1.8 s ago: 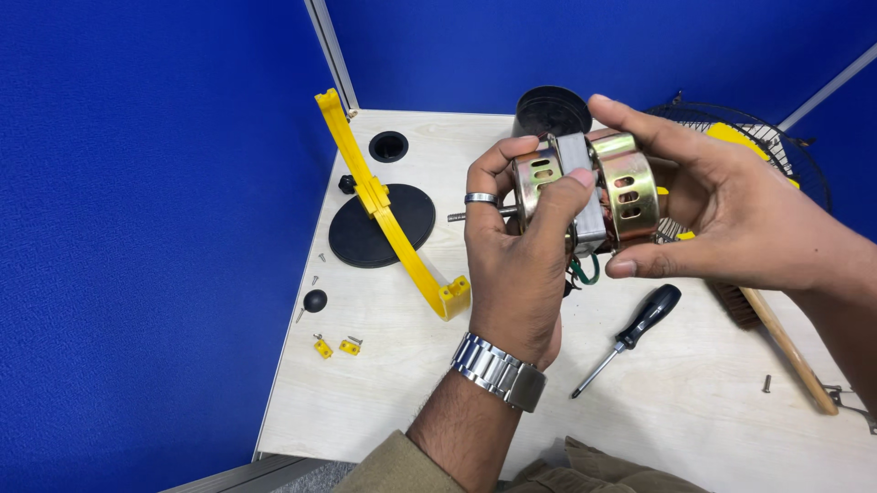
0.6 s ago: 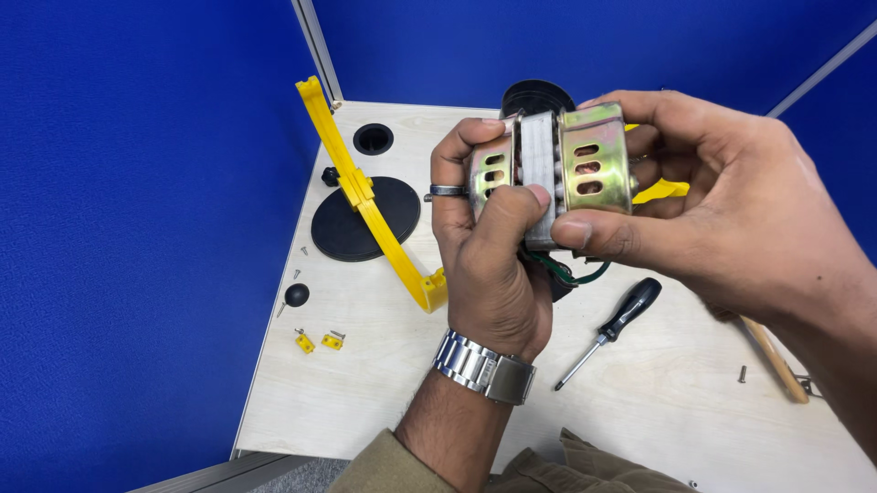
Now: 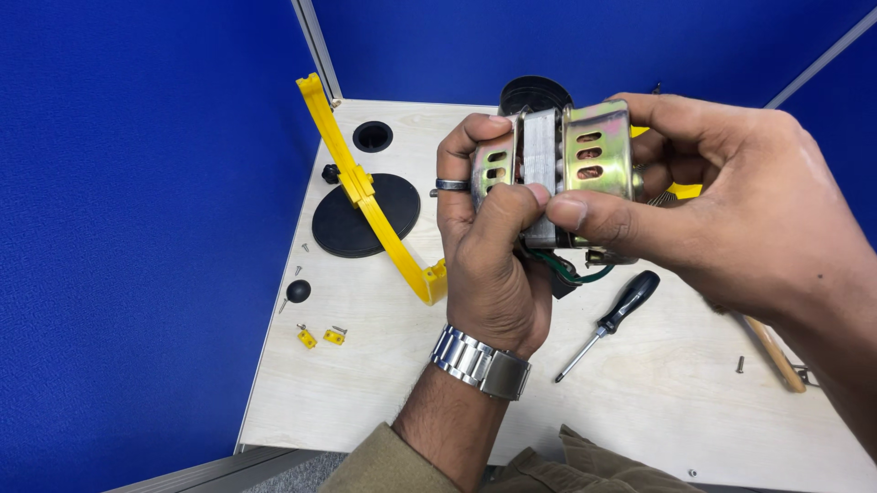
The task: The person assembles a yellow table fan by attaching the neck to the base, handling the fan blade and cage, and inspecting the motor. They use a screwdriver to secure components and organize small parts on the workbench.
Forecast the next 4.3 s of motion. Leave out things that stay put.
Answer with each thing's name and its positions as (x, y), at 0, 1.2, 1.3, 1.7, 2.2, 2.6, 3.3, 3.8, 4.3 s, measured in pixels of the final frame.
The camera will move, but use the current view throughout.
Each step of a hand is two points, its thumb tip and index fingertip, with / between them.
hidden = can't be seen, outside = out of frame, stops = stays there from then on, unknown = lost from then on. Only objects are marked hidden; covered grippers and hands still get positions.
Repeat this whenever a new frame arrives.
metal fan motor with shaft and wires: (551, 173) (553, 189) (553, 188) (552, 183) (587, 178) (605, 178) (591, 201) (587, 206) (606, 198)
left hand: (531, 193)/(500, 125) (502, 156)/(493, 151) (499, 156)/(491, 148) (497, 144)/(500, 137) (589, 149)/(545, 115) (621, 170)/(581, 111) (579, 163)/(553, 141) (598, 179)/(559, 132) (645, 222)/(590, 127)
right hand: (571, 211)/(599, 132) (571, 139)/(577, 170) (568, 137)/(576, 173) (581, 155)/(554, 142) (613, 139)/(571, 177) (624, 133)/(576, 177) (611, 158)/(570, 195) (607, 170)/(570, 207) (629, 158)/(584, 175)

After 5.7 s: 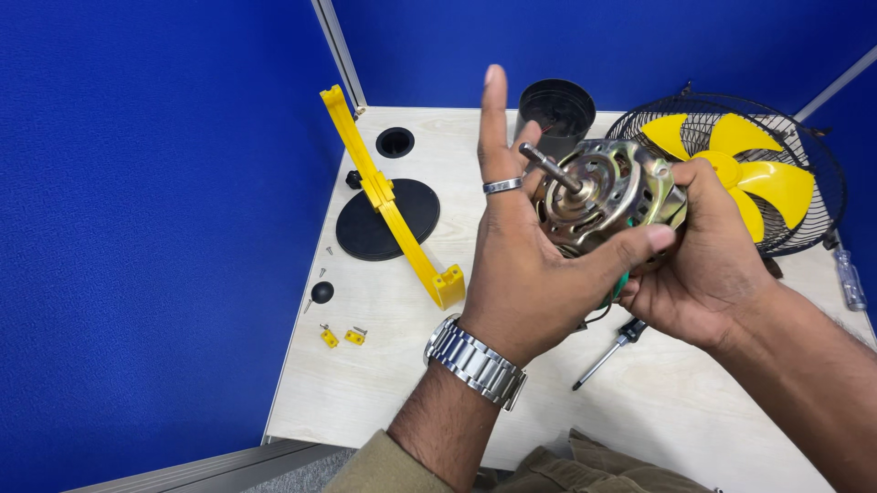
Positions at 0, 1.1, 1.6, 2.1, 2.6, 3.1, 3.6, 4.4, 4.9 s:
metal fan motor with shaft and wires: (612, 199) (629, 187) (607, 183) (590, 210) (601, 198) (589, 189) (583, 179) (585, 190) (586, 177)
left hand: (645, 239)/(509, 82) (640, 234)/(587, 124) (650, 246)/(586, 159) (623, 268)/(551, 162) (623, 248)/(561, 148) (603, 212)/(552, 132) (594, 203)/(546, 105) (557, 202)/(537, 128) (546, 199)/(527, 121)
right hand: (665, 167)/(596, 184) (668, 147)/(611, 192) (668, 134)/(626, 184) (610, 213)/(607, 122) (630, 186)/(621, 109) (637, 177)/(636, 105) (624, 186)/(610, 120) (596, 208)/(590, 129) (574, 208)/(580, 110)

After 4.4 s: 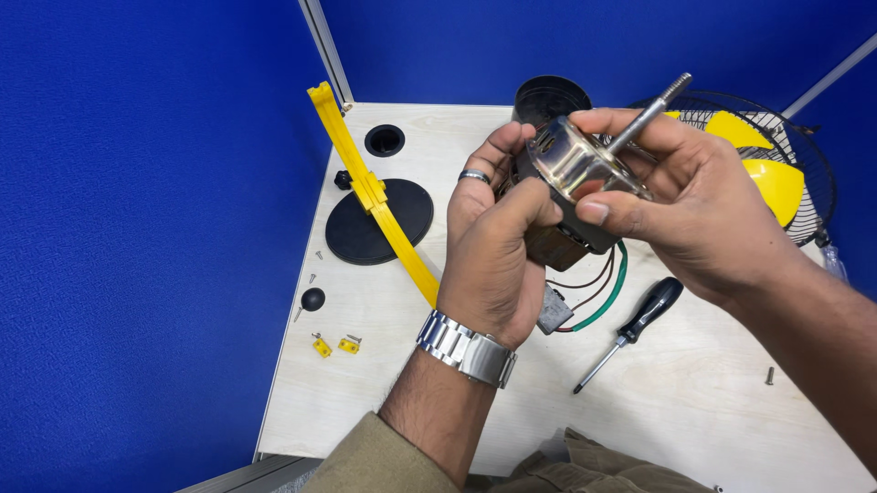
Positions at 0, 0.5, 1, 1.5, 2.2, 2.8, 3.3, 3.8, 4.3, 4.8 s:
metal fan motor with shaft and wires: (575, 189) (577, 176) (589, 222) (589, 229) (533, 246) (528, 244) (522, 245) (526, 246) (505, 251) (505, 251)
left hand: (547, 202)/(525, 126) (535, 199)/(515, 119) (557, 179)/(570, 182) (564, 216)/(535, 221) (527, 244)/(521, 263) (529, 240)/(515, 264) (520, 247)/(492, 242) (521, 252)/(503, 215) (565, 260)/(514, 206) (812, 289)/(837, 269)
right hand: (587, 206)/(579, 125) (564, 208)/(568, 107) (579, 285)/(573, 119) (682, 210)/(645, 212) (600, 236)/(605, 203) (583, 273)/(571, 242) (557, 300)/(558, 233) (552, 314)/(556, 236) (667, 279)/(665, 262) outside

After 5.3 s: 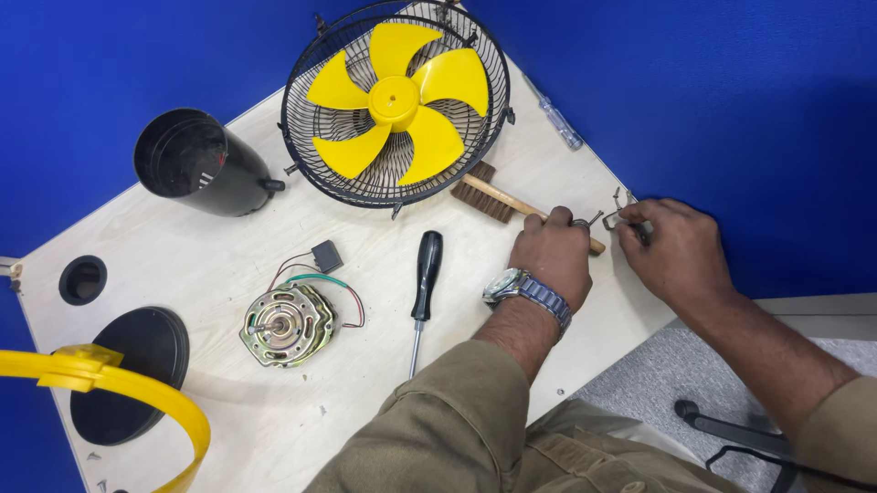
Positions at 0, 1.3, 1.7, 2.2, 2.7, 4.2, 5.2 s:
metal fan motor with shaft and wires: (288, 325) (288, 325) (288, 325) (288, 325) (288, 325) (311, 314) (321, 305)
small silver screw: outside outside outside outside hidden (387, 285) (369, 309)
left hand: (570, 260)/(576, 243) (312, 426)/(314, 433) outside outside outside (340, 342)/(257, 317) (346, 344)/(253, 319)
right hand: (622, 228)/(628, 215) (337, 416)/(332, 404) outside outside outside (370, 303)/(365, 291) (348, 330)/(343, 319)

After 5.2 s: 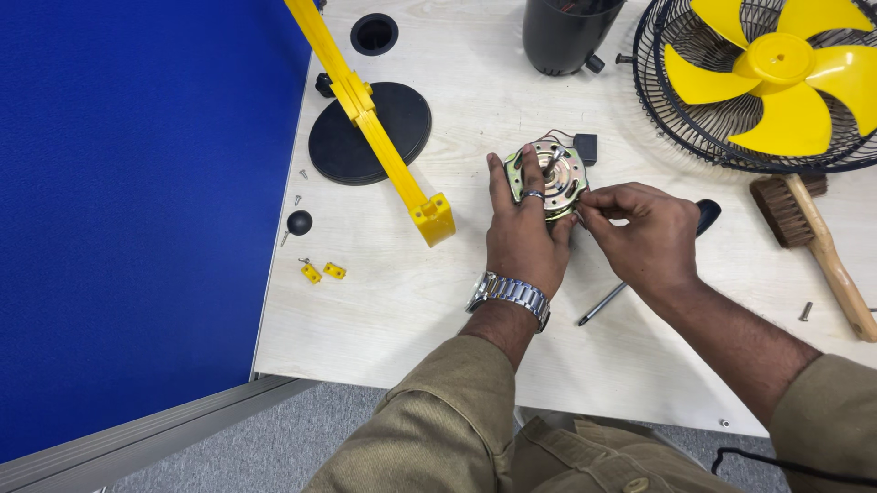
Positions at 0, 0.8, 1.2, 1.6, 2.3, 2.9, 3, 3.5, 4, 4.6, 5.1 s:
metal fan motor with shaft and wires: (548, 178) (546, 181) (548, 179) (541, 176) (529, 179) stops
black wire fan cage with yellow blade: (771, 68) (771, 68) (771, 68) (771, 68) (771, 68) (771, 68) (771, 68) (771, 68) (771, 68) (706, 104) (707, 110)
left hand: (570, 222)/(524, 143) (572, 226)/(518, 147) (553, 224)/(504, 149) (555, 224)/(497, 152) (545, 266)/(517, 244) (440, 314)/(426, 319) (441, 314)/(432, 310) (576, 266)/(566, 269) (712, 119)/(627, 97) (713, 74)/(641, 48) (843, 52)/outside
right hand: (584, 211)/(587, 199) (585, 217)/(587, 202) (582, 222)/(586, 201) (628, 203)/(626, 186) (641, 244)/(619, 256) (501, 276)/(491, 277) (502, 279)/(493, 280) (675, 233)/(649, 236) outside outside outside

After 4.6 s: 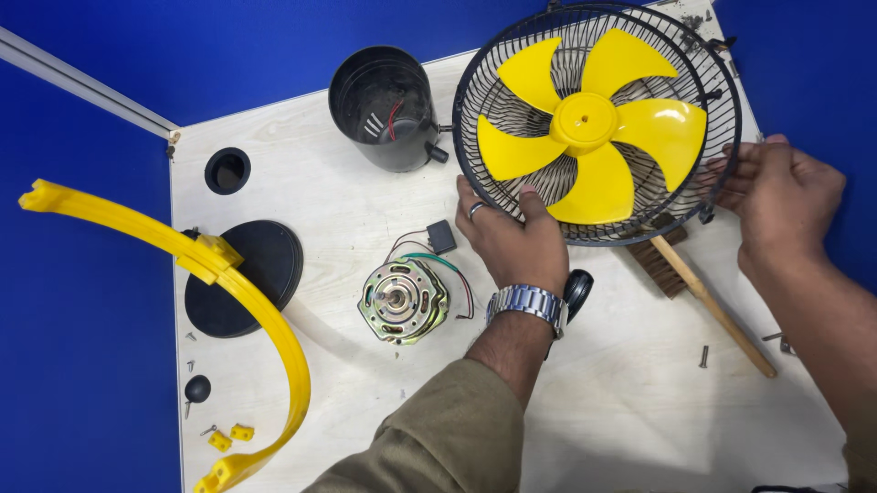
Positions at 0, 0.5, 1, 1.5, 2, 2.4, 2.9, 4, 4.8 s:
black wire fan cage with yellow blade: (595, 126) (590, 131) (577, 140) (575, 142) (582, 132) (572, 137) (584, 145) (539, 225) (539, 225)
left hand: (528, 191)/(462, 174) (625, 159)/(598, 75) (656, 153)/(648, 77) (659, 155)/(646, 82) (656, 184)/(635, 112) (638, 235)/(619, 166) (631, 260)/(607, 188) outside (453, 389)/(350, 326)
right hand: (768, 135)/(733, 154) (729, 74)/(739, 44) (717, 51)/(716, 61) (727, 100)/(711, 89) (738, 132)/(744, 112) (714, 142)/(731, 130) (725, 116)/(720, 127) (479, 436)/(481, 427) (491, 363)/(501, 359)

